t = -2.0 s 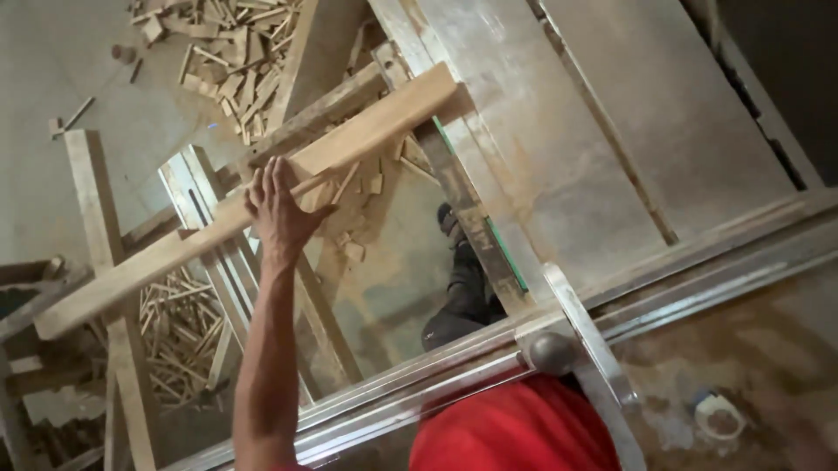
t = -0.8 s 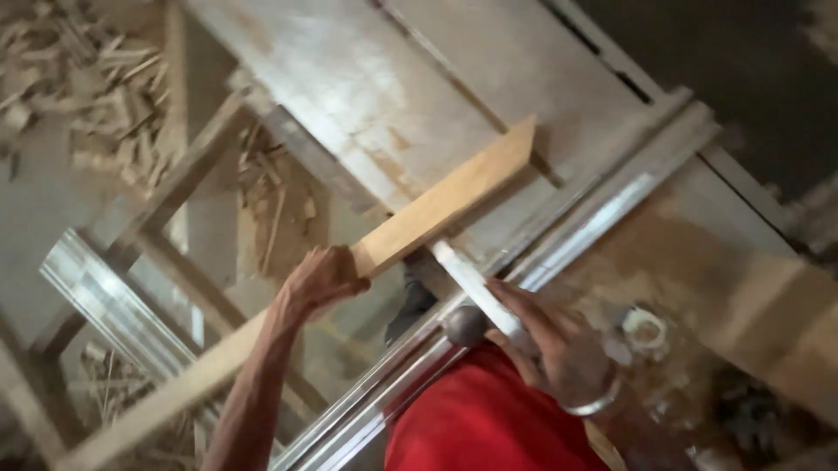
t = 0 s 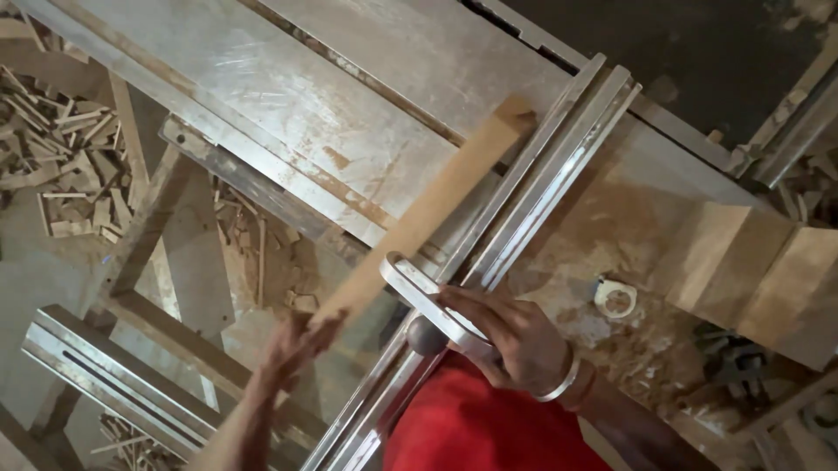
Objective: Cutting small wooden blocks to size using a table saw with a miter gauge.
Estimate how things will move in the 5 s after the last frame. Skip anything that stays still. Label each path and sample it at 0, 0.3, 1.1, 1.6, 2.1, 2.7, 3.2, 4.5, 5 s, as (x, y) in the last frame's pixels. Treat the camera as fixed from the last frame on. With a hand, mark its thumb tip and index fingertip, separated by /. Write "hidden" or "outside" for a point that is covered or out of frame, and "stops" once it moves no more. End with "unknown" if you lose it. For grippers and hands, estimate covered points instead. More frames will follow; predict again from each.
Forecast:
long notched wooden plank: (334, 314) (375, 324) (395, 310) (395, 279) (398, 272) (397, 273) (412, 255) (386, 298) (325, 307)
sliding saw table with aluminium fence: (373, 118) (373, 118) (373, 118) (274, 113) (262, 95) (277, 99) (284, 84) (240, 138) (214, 175)
left hand: (334, 316)/(330, 330) (382, 324)/(376, 337) (380, 323)/(382, 331) (384, 323)/(384, 320) (381, 331)/(393, 326) (380, 318)/(387, 329) (377, 325)/(383, 296) (376, 310)/(384, 341) (331, 356)/(295, 367)
right hand: (457, 341)/(446, 294) (445, 351)/(441, 296) (416, 207)/(415, 177) (386, 205)/(371, 158) (378, 206)/(369, 165) (378, 203)/(376, 165) (388, 200)/(375, 161) (385, 208)/(375, 177) (389, 236)/(374, 189)

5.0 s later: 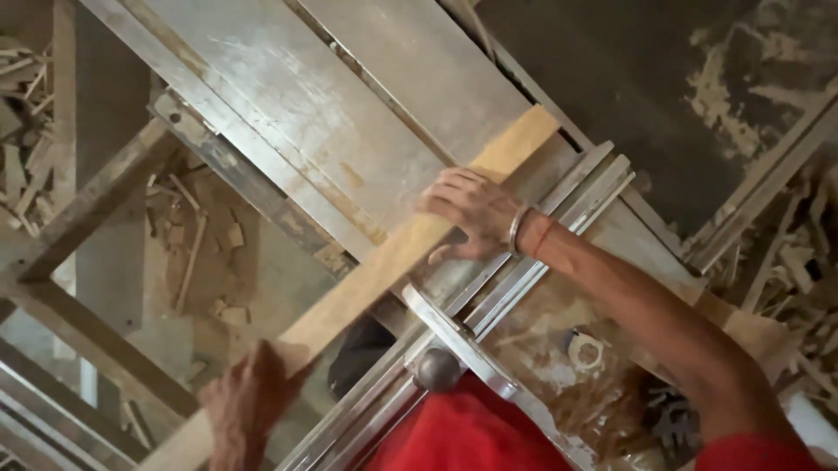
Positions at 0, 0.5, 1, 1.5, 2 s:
long notched wooden plank: (334, 311) (215, 220) (553, 96) (590, 101) (630, 93)
left hand: (317, 364)/(271, 368) outside (458, 227)/(374, 78) (531, 220)/(510, 163) (543, 224)/(513, 208)
right hand: (431, 258)/(423, 207) (372, 192)/(391, 145) (524, 96)/(551, 11) (660, 41)/(609, 39) (617, 126)/(606, 140)

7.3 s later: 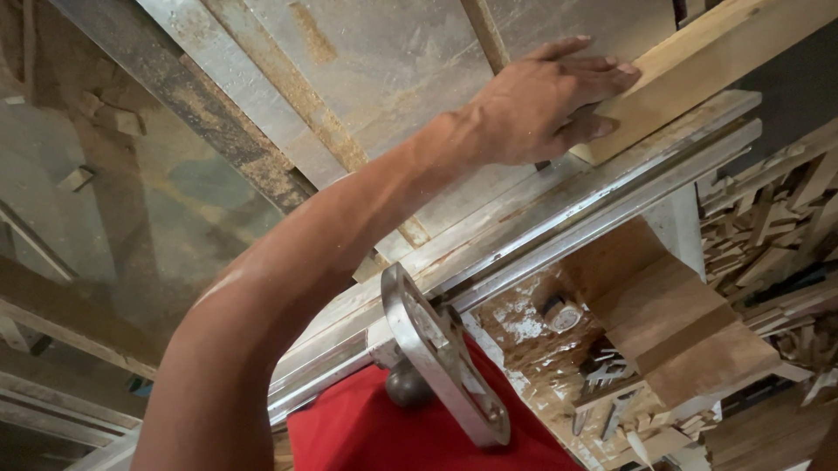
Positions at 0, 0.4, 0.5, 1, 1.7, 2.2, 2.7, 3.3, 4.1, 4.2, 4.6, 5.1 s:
long notched wooden plank: (733, 52) (734, 46) (741, 45) outside outside outside outside outside hidden hidden hidden hidden
small angled wooden block: hidden hidden hidden hidden hidden hidden (692, 62) (692, 73) (686, 85) (688, 113) (646, 118) outside
sliding saw table with aluminium fence: (426, 85) (426, 85) (426, 85) outside outside outside outside outside outside outside outside outside
left hand: (611, 131)/(636, 73) (611, 127)/(633, 70) (614, 125)/(635, 66) (597, 106)/(623, 88) (580, 117)/(618, 97) (574, 117)/(611, 93) (574, 118)/(603, 99) (573, 121)/(604, 102) (577, 124)/(593, 105) (560, 95)/(578, 76) (472, 165)/(491, 130) (444, 125)/(462, 103)

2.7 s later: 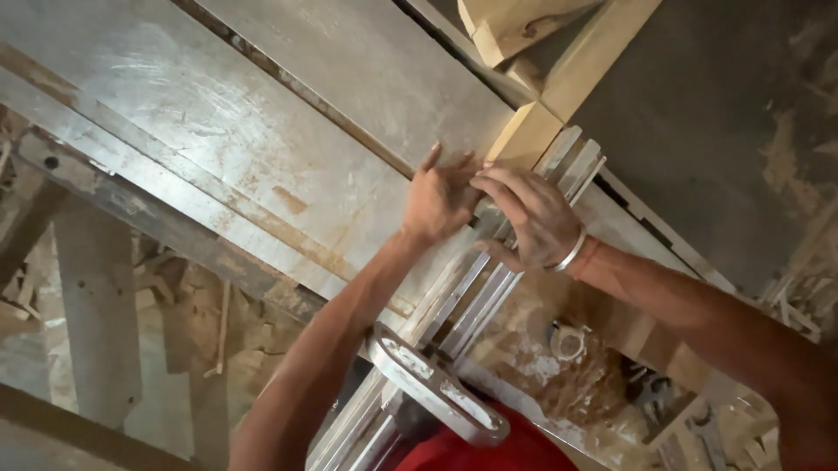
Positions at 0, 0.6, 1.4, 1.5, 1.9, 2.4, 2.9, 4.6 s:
long notched wooden plank: (602, 46) (602, 46) hidden hidden hidden hidden hidden outside
small angled wooden block: (521, 141) (526, 148) (526, 157) (519, 175) (522, 183) (761, 335) (711, 387) hidden
sliding saw table with aluminium fence: (288, 131) (293, 132) (310, 139) (315, 136) (317, 126) stops
left hand: (480, 197)/(494, 178) (480, 199)/(495, 180) (482, 200)/(490, 184) (451, 188)/(464, 172) (402, 251)/(412, 224) (378, 232)/(388, 214) (395, 247)/(406, 227) (411, 271)/(405, 243)
right hand: (473, 241)/(480, 177) (477, 243)/(484, 180) (479, 255)/(483, 187) (497, 240)/(522, 152) (503, 226)/(551, 114) (686, 369)/(835, 267) (658, 428)/(722, 329) outside

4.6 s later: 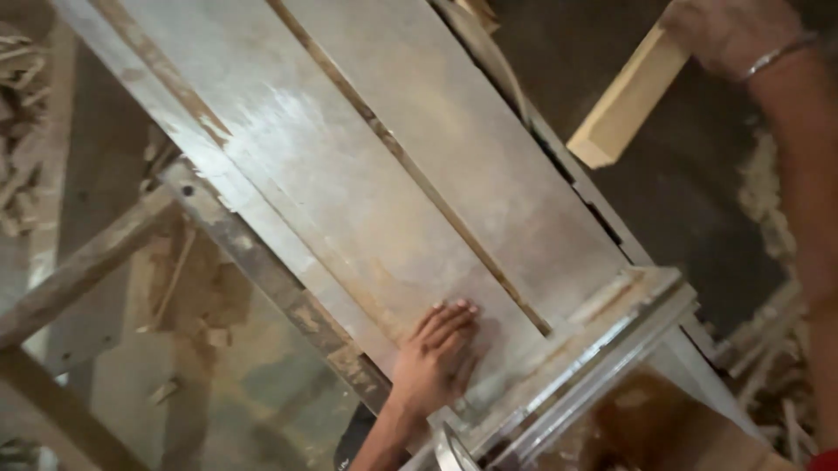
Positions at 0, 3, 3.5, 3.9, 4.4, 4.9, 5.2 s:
long notched wooden plank: (648, 76) (635, 191) (634, 195) (635, 196) (636, 194) (630, 200) (627, 202)
left hand: (476, 353)/(475, 326) (535, 273)/(562, 249) (535, 273)/(561, 254) (531, 272)/(559, 253) stops

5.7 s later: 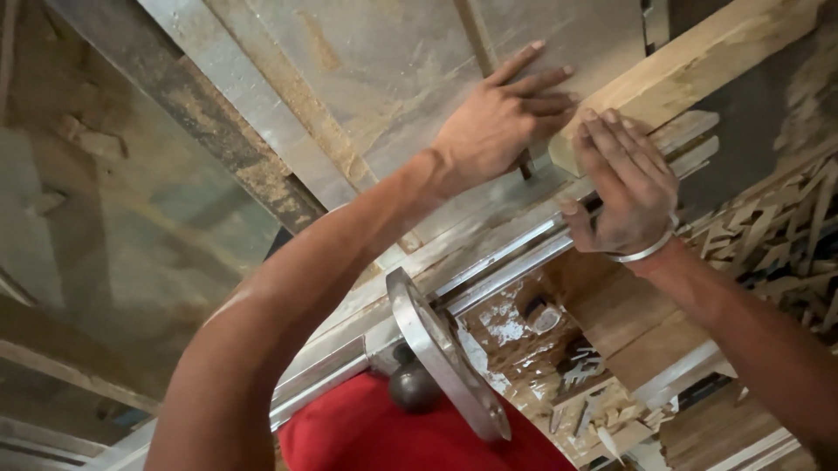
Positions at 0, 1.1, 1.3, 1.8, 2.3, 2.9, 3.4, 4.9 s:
long notched wooden plank: (714, 59) (700, 71) (704, 67) (724, 71) (756, 61) (786, 51) (805, 59) hidden
sliding saw table with aluminium fence: (426, 92) (426, 92) (420, 80) (417, 53) (403, 17) outside outside (410, 44)
left hand: (528, 137)/(569, 120) (566, 146)/(575, 118) (567, 145)/(556, 126) (578, 146)/(560, 137) (563, 143)/(555, 132) (557, 150)/(556, 130) (550, 153)/(543, 129) (551, 153)/(548, 129)
right hand: (566, 190)/(582, 125) (560, 192)/(578, 126) (558, 193)/(579, 136) (563, 194)/(581, 139) (564, 200)/(586, 136) (564, 209)/(589, 140) (567, 213)/(585, 142) (554, 204)/(575, 137)

